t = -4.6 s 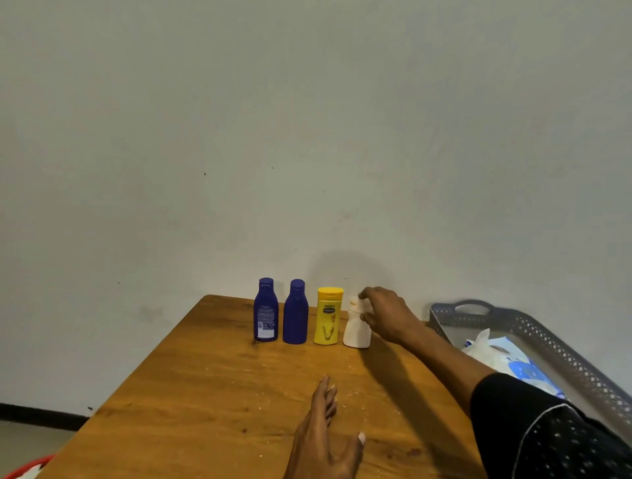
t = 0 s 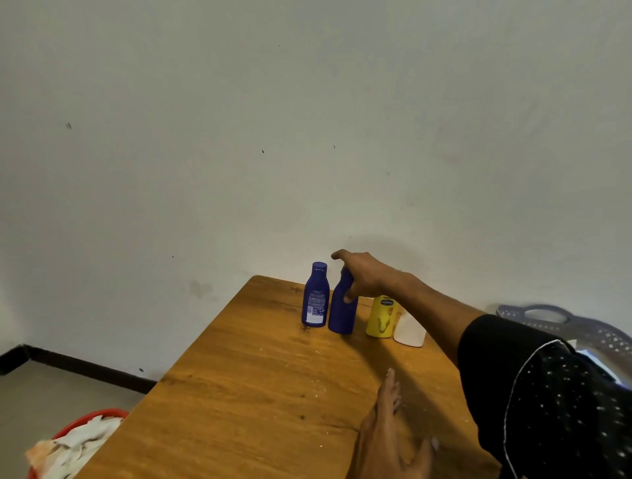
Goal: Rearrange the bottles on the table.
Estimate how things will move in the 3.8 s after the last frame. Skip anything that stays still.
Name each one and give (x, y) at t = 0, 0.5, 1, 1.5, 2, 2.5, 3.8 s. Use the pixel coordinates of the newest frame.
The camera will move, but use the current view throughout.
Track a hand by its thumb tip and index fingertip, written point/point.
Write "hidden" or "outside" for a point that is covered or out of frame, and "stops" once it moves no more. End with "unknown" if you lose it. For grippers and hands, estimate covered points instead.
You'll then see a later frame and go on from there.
right hand: (348, 298)/(335, 256) (383, 302)/(368, 260) (379, 299)/(365, 268) (383, 303)/(373, 263) (420, 310)/(408, 287) (414, 309)/(404, 291) (423, 307)/(419, 271)

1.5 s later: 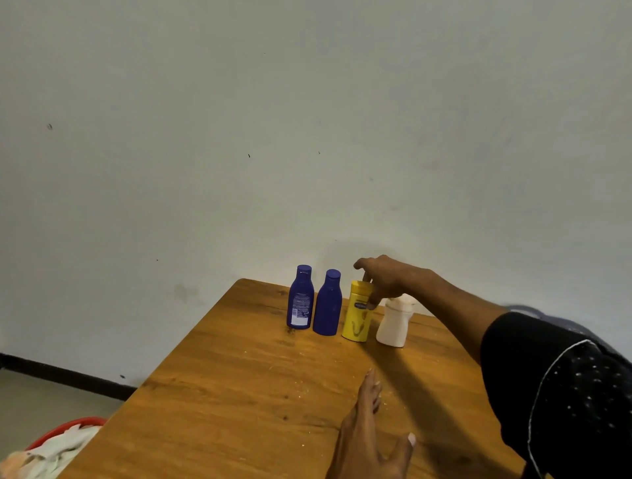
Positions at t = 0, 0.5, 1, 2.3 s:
right hand: (366, 304)/(357, 266) (402, 311)/(391, 290) (396, 310)/(387, 293) (404, 308)/(400, 274)

